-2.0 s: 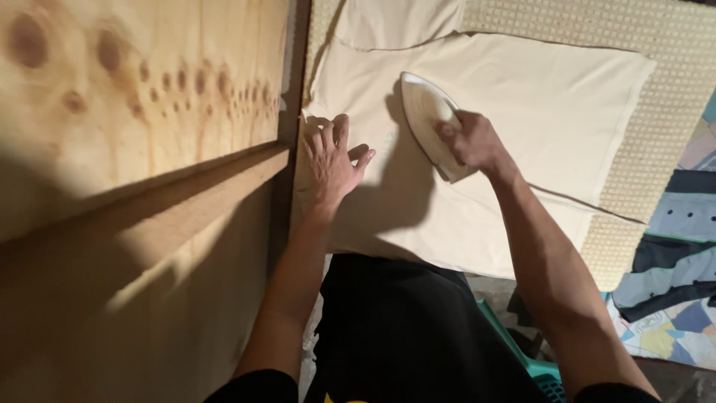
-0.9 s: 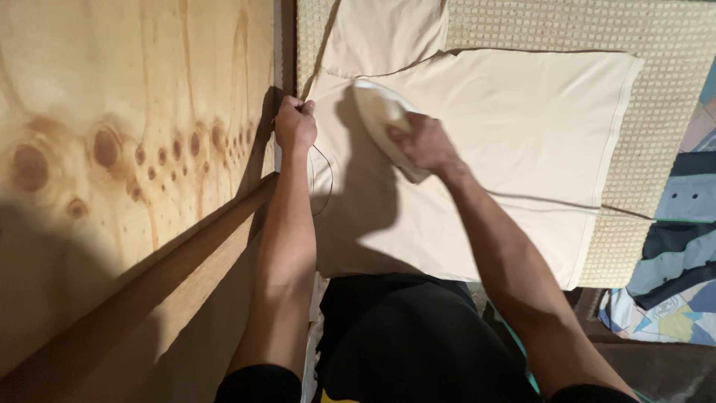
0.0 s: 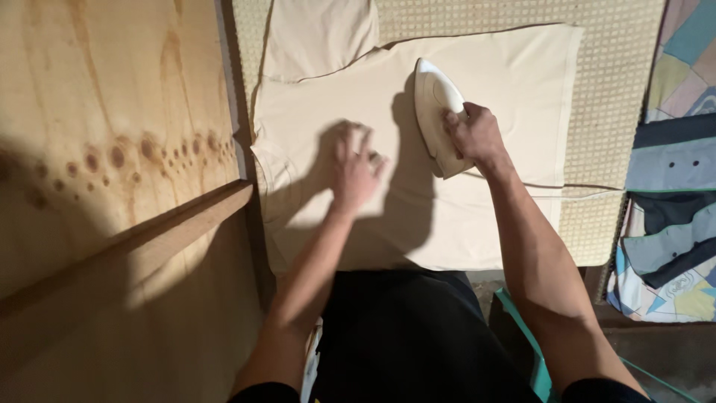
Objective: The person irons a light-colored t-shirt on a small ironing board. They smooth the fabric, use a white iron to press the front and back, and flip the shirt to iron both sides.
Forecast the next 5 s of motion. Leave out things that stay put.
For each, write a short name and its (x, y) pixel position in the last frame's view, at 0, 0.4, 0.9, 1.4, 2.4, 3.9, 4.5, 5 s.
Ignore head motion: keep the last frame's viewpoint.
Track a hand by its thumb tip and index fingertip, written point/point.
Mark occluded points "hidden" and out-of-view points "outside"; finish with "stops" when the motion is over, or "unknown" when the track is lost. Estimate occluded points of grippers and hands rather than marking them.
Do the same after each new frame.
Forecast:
white clothes iron: (441, 118) (568, 93) (492, 167) (555, 153) (477, 204) (514, 231) (420, 240) (381, 245)
left hand: (385, 161)/(368, 130) (397, 181)/(378, 138) (455, 207)/(428, 165) (448, 228)/(407, 190) (410, 268)/(364, 231) (482, 282)/(471, 260) (343, 269)/(326, 261) (310, 257)/(296, 254)
right hand: (447, 112)/(452, 124) (581, 74)/(570, 92) (498, 172)/(504, 162) (565, 153)/(562, 150) (495, 210)/(487, 198) (535, 237)/(520, 219) (435, 241)/(428, 230) (394, 250)/(391, 239)

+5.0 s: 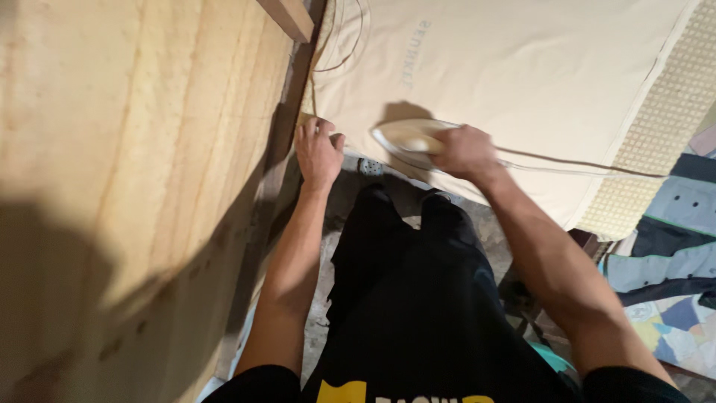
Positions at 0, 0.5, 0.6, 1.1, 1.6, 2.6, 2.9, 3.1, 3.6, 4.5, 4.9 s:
white clothes iron: (423, 142) (474, 143) (510, 143) (471, 137) (621, 87) outside outside outside outside (711, 39) (711, 39)
cream t-shirt: (487, 78) (487, 78) (487, 78) (487, 78) (487, 78) (487, 78) (487, 78) (487, 78) (487, 78) (487, 78) (450, 82)
left hand: (343, 138)/(331, 129) (341, 140)/(330, 131) (342, 141)/(331, 129) (409, 164)/(397, 123) (426, 145)/(396, 110) (505, 157)/(506, 111) (506, 158)/(506, 111) (508, 154)/(510, 111) outside (448, 274)/(454, 258) (316, 132)/(284, 107)
right hand: (436, 150)/(434, 141) (484, 144)/(495, 146) (519, 144)/(526, 145) (475, 140)/(481, 137) (621, 83)/(632, 87) outside outside (695, 44)/(700, 37) (667, 86)/outside (498, 179)/(512, 169) (523, 214)/(551, 221)

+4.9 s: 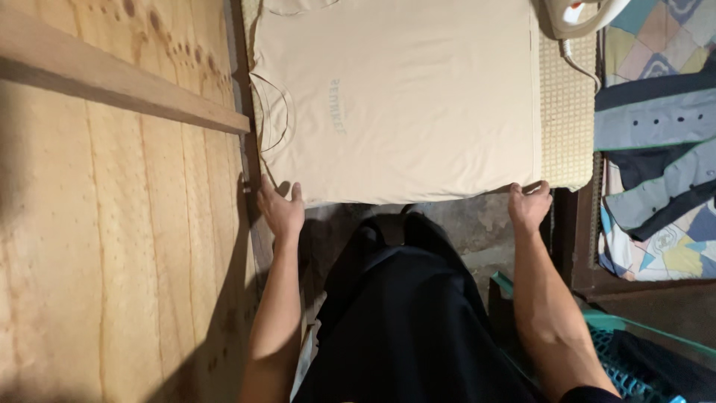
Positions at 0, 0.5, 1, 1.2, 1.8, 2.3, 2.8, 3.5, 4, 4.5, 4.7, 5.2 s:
cream t-shirt: (397, 98) (395, 90) (385, 69) (384, 63) (381, 7) outside (386, 18) (376, 24) (379, 22) (387, 33) (387, 39) (383, 41)
left hand: (298, 185)/(263, 175) (277, 163)/(275, 165) (281, 128)/(278, 135) (271, 112)/(274, 112) outside outside (287, 102)/(288, 111) (295, 137)/(286, 141) (284, 152)/(272, 162) (281, 168)/(281, 175) (287, 183)/(286, 188) (292, 183)/(285, 185)
right hand: (515, 185)/(544, 182) (551, 144)/(549, 148) (504, 119)/(492, 124) (514, 112)/(503, 120) outside outside (518, 66)/(506, 71) (514, 101)/(515, 97) (520, 103)/(529, 101) (522, 122)/(530, 119) (522, 123)/(534, 118) (403, 147)/(396, 141)

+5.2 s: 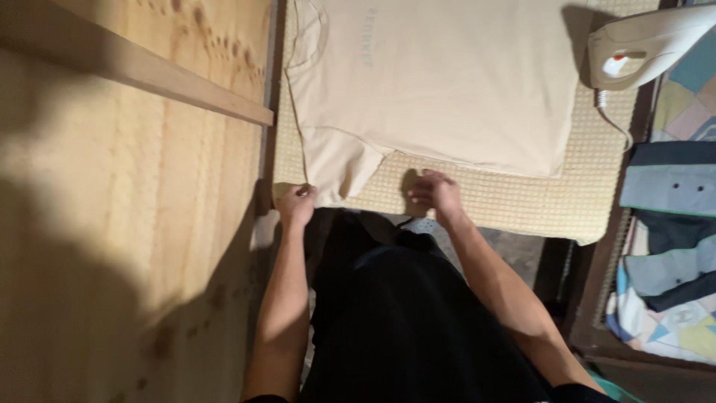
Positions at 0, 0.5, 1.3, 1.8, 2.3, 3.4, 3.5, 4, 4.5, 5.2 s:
white clothes iron: (641, 48) (641, 48) (641, 48) (641, 48) (641, 48) (641, 48) (641, 48) (655, 117) (524, 134) (477, 129)
cream t-shirt: (431, 73) (432, 74) (429, 79) (417, 79) stops
left hand: (313, 188)/(307, 187) (317, 194)/(311, 196) (312, 192)/(304, 193) (383, 173)/(375, 154) (405, 172)/(400, 159) (425, 180)/(431, 158) (431, 184)/(451, 164) (512, 212)/(526, 175) (441, 176)/(430, 153) (330, 131)/(319, 128)
right hand: (427, 177)/(422, 170) (376, 178)/(378, 185) (373, 196)/(381, 201) (560, 161)/(558, 164) (599, 104)/(623, 103) (592, 109)/(634, 94) (590, 88)/(608, 78) (652, 126)/(642, 132) (528, 127)/(510, 141) (483, 120)/(494, 129)

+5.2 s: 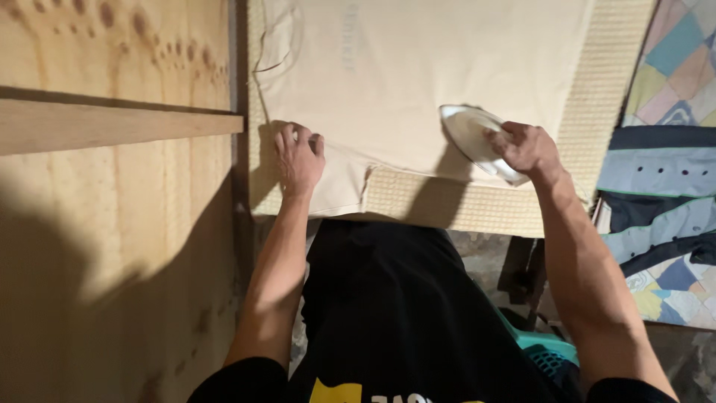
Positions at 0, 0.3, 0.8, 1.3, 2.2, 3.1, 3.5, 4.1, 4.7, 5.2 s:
white clothes iron: (483, 142) (419, 132) (427, 123) (354, 119) (424, 103) (504, 130) (496, 136) (474, 152) (421, 149) (404, 143)
left hand: (322, 140)/(310, 137) (318, 148)/(299, 137) (284, 132)/(279, 139) (282, 140)/(278, 144) (283, 143)/(275, 147) (404, 177)/(396, 163) (413, 184)/(409, 169) (382, 177)/(373, 158) (352, 183)/(344, 154) (353, 183)/(348, 152)
right hand: (488, 130)/(498, 135) (414, 132)/(427, 123) (432, 123)/(436, 115) (349, 114)/(367, 118) (432, 89)/(450, 103) (511, 132)/(511, 120) (506, 146)/(503, 127) (470, 163)/(477, 143) (423, 156)/(430, 137) (401, 150)/(414, 132)

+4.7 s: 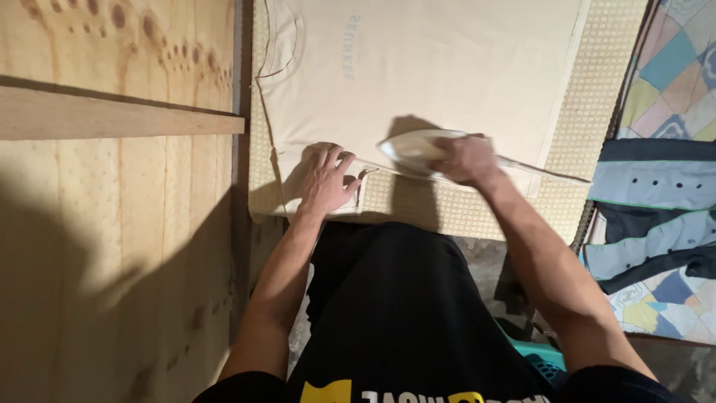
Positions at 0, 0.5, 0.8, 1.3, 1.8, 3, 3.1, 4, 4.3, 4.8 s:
white clothes iron: (428, 153) (413, 146) (461, 152) (484, 163) (511, 163) (331, 188) (323, 184) (315, 200) (319, 203) (355, 201)
left hand: (359, 184)/(352, 156) (359, 184)/(356, 154) (358, 185)/(353, 153) (351, 174)/(347, 147) (348, 176)/(348, 148) (302, 184)/(299, 190) (298, 184)/(296, 192) (316, 227)/(314, 223) stops
right hand: (430, 160)/(437, 142) (409, 153)/(421, 137) (459, 159)/(472, 149) (483, 174)/(494, 155) (511, 176)/(519, 154) (337, 187)/(334, 197) (329, 180)/(327, 192) (307, 191)/(323, 204) (308, 200)/(324, 201) (360, 198)/(360, 201)

